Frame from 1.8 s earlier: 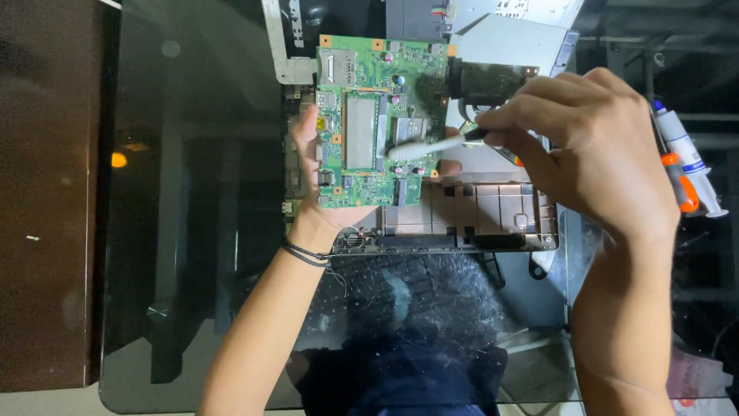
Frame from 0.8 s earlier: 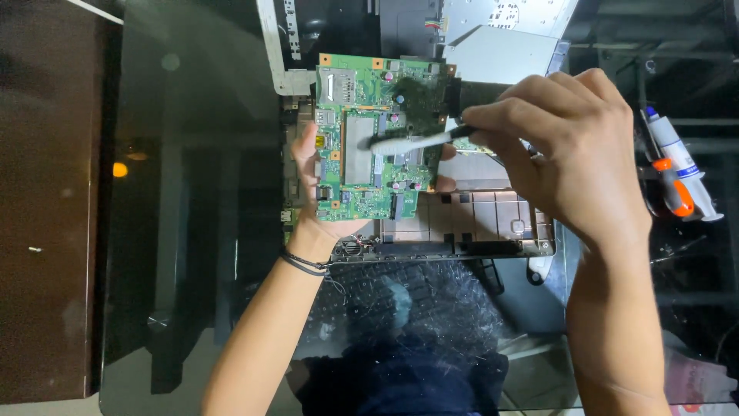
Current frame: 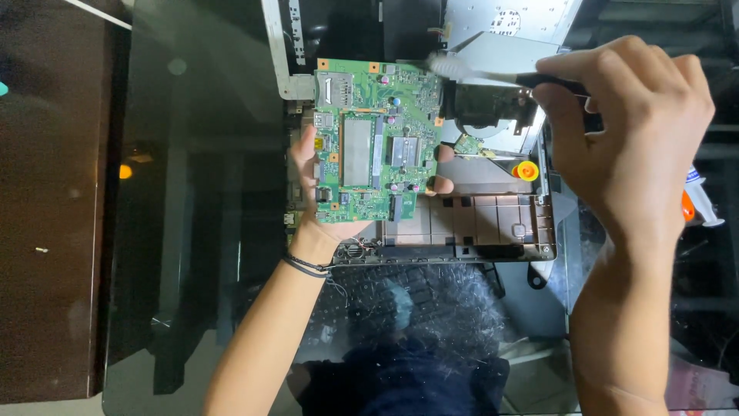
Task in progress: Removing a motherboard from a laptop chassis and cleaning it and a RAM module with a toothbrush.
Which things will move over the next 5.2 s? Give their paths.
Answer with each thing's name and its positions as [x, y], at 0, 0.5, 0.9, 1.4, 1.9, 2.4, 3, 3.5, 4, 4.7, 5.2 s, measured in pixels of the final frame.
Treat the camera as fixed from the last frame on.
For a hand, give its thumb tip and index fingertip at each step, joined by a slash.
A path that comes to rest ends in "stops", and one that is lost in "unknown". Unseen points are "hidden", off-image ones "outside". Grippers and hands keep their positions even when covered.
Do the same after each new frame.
green laptop motherboard: [376, 140] [370, 139] [375, 142] [384, 147] [394, 153] [396, 155] [398, 154] [398, 158] [403, 167] [407, 169] [408, 172]
white and black toothbrush: [525, 80] [541, 71] [486, 95] [483, 96] [446, 108] [443, 110] [442, 122] [449, 148] [476, 148] [482, 177] [485, 159]
green RAM module with grey pad: [358, 151] [350, 150] [358, 155] [369, 161] [379, 167] [381, 168] [382, 167] [389, 177] [396, 187] [401, 193] [402, 191]
left hand: [306, 126]/[418, 104] [299, 126]/[408, 100] [304, 131]/[402, 100] [322, 140]/[418, 114] [331, 141]/[431, 119] [337, 141]/[430, 122] [338, 143]/[429, 122] [348, 170]/[436, 154] [362, 180]/[427, 139] [365, 189]/[421, 136] [368, 193]/[424, 137]
right hand: [543, 76]/[544, 73] [558, 73]/[559, 68] [507, 85]/[504, 94] [504, 95]/[502, 92] [467, 103]/[472, 117] [467, 98]/[472, 118] [470, 107]/[460, 118] [481, 118]/[466, 147] [495, 114]/[513, 164] [496, 152]/[504, 197] [505, 131]/[512, 174]

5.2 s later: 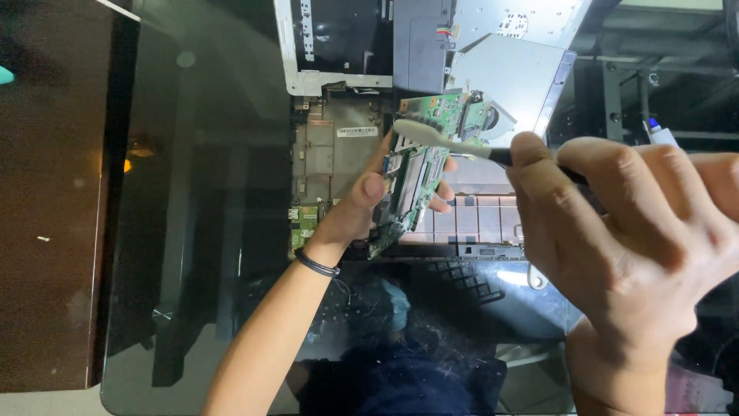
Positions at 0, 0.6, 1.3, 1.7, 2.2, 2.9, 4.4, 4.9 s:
green laptop motherboard: [417, 168] [417, 170] [383, 132] [360, 112] [372, 114] [361, 137] [361, 94] [378, 99]
white and black toothbrush: [497, 154] [538, 158] [502, 110] [486, 113] [478, 127] [469, 117] [507, 167] [449, 215]
green RAM module with grey pad: [410, 186] hidden hidden hidden hidden [388, 156] [375, 117] [391, 127]
left hand: [377, 186]/[432, 133] [397, 209]/[432, 133] [394, 209]/[372, 104] [400, 155]/[326, 91] [414, 177]/[346, 104] [402, 196]/[329, 113] [381, 162]/[353, 196] [394, 172]/[364, 207]
right hand: [517, 127]/[522, 169] [560, 155]/[560, 133] [514, 117]/[509, 103] [485, 123]/[481, 107] [475, 133]/[472, 121] [471, 130]/[462, 133] [506, 187]/[518, 186] [492, 102]/[499, 82]

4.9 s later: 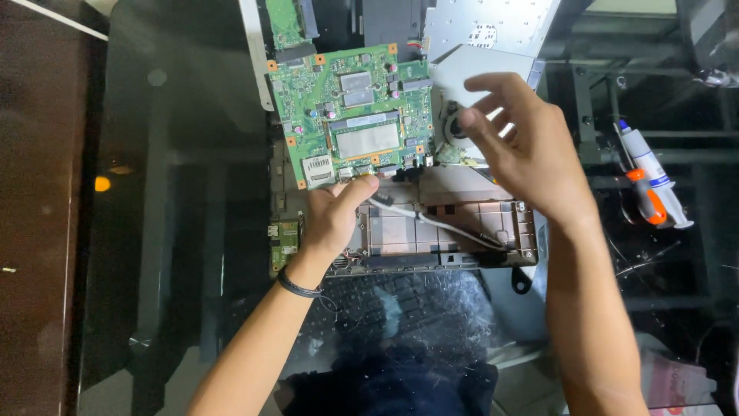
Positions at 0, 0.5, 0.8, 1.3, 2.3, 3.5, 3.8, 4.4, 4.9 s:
green laptop motherboard: [352, 113] [357, 117] [358, 120] [360, 119] [359, 118] [366, 128] [365, 133] [362, 125] [357, 125]
green RAM module with grey pad: [367, 140] [372, 146] [375, 147] [376, 147] [376, 143] [383, 148] [382, 153] [376, 146] [384, 160]
left hand: [372, 184]/[343, 221] [376, 186]/[376, 157] [379, 186]/[382, 163] [381, 183]/[379, 154] [361, 174]/[343, 204] [345, 159]/[335, 129] [332, 150]/[330, 162] [324, 168]/[306, 145] [293, 152]/[288, 133]
right hand: [461, 114]/[469, 94] [414, 130]/[436, 83] [416, 133]/[441, 84] [417, 142]/[441, 83] [420, 137]/[446, 81] [424, 142]/[442, 86] [427, 157]/[428, 99] [414, 154]/[407, 155] [412, 157]/[419, 171]

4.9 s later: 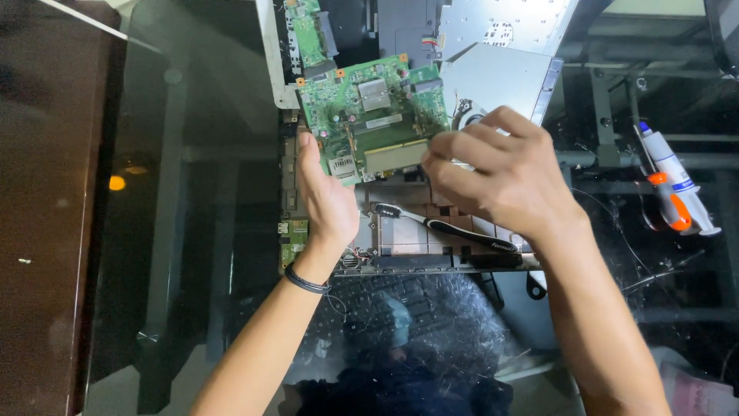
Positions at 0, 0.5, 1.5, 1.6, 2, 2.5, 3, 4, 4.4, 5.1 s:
green laptop motherboard: [371, 120] [396, 131] [401, 153] stops
white and black toothbrush: [441, 225] [441, 225] [441, 225] [441, 225] [441, 225] [441, 225] [488, 178] [470, 159] [472, 153] [472, 144]
green RAM module with grey pad: [397, 156] [439, 112] [425, 119] [418, 108] [376, 151] [362, 145] [371, 166] [389, 188] stops
left hand: [305, 149]/[300, 132] [333, 139]/[348, 166] [365, 151]/[332, 116] [380, 162]/[354, 140] [401, 175]/[406, 170] [375, 165]/[384, 160] [369, 185]/[374, 192] [383, 199]/[376, 217] [383, 199]/[367, 215] [384, 201]/[372, 219]
right hand: [426, 153]/[434, 167] [469, 124]/[478, 128] [455, 129]/[469, 138] [455, 123]/[470, 133] [411, 157]/[426, 182] [454, 243]/[468, 234] [508, 202]/[520, 201] [478, 158]/[482, 154] [479, 151]/[488, 151] [480, 143]/[488, 139]

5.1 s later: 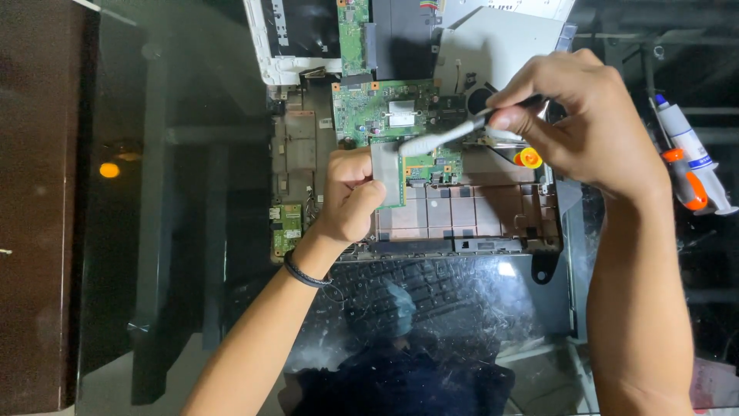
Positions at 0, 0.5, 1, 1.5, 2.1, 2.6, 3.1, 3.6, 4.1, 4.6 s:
white and black toothbrush: [478, 121] [481, 117] [482, 113] [471, 153] [468, 153] [472, 130] [483, 105] [445, 147] [444, 182] [459, 141]
green RAM module with grey pad: [388, 174] [387, 172] [387, 173] [384, 169] [383, 168] [384, 169] [386, 170] [396, 184] [406, 179] [409, 159]
left hand: [383, 186]/[370, 204] [382, 184]/[366, 204] [383, 184]/[367, 203] [379, 180]/[363, 197] [380, 179]/[374, 197] [380, 179]/[371, 199] [381, 181]/[367, 200] [388, 193]/[381, 205] [394, 194]/[401, 209] [413, 172]/[408, 153]
right hand: [487, 120]/[496, 116] [491, 116]/[505, 110] [492, 110]/[506, 106] [482, 155]/[489, 150] [478, 160]/[480, 148] [479, 128]/[489, 125] [491, 107]/[506, 94] [432, 158]/[415, 134] [425, 156]/[417, 153] [443, 158]/[443, 147]

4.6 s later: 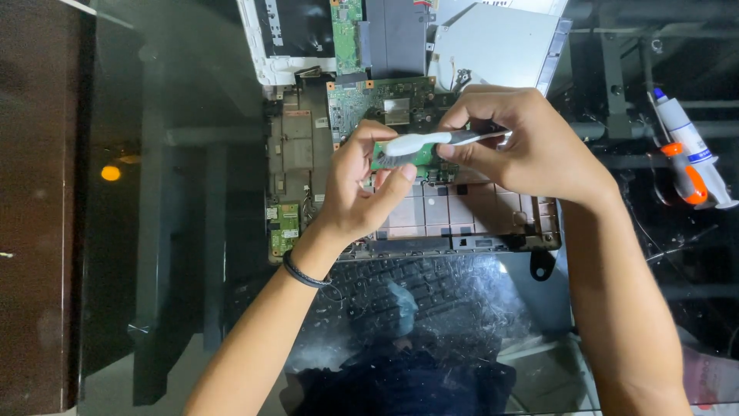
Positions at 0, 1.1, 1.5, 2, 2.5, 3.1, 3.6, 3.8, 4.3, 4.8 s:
white and black toothbrush: [453, 138] [430, 141] [485, 125] [495, 122] [447, 134] [441, 136] [453, 130] [440, 135] [447, 134] [518, 103]
green RAM module with grey pad: [404, 157] [394, 136] [389, 142] [385, 140] [391, 143] [390, 143] [392, 145] [390, 143] [393, 147] [381, 137]
left hand: [408, 170]/[403, 151] [395, 152]/[391, 150] [394, 151]/[390, 142] [389, 149]/[388, 137] [396, 153]/[394, 146] [396, 154]/[394, 149] [397, 154]/[397, 138] [397, 153]/[394, 147] [400, 157]/[398, 145] [387, 148]/[383, 131]
right hand: [438, 155]/[439, 144] [439, 150]/[443, 144] [493, 133]/[494, 127] [502, 131]/[503, 127] [455, 141]/[457, 137] [449, 142]/[452, 137] [460, 138]/[463, 133] [447, 140]/[451, 136] [456, 140]/[457, 137] [525, 112]/[528, 107]

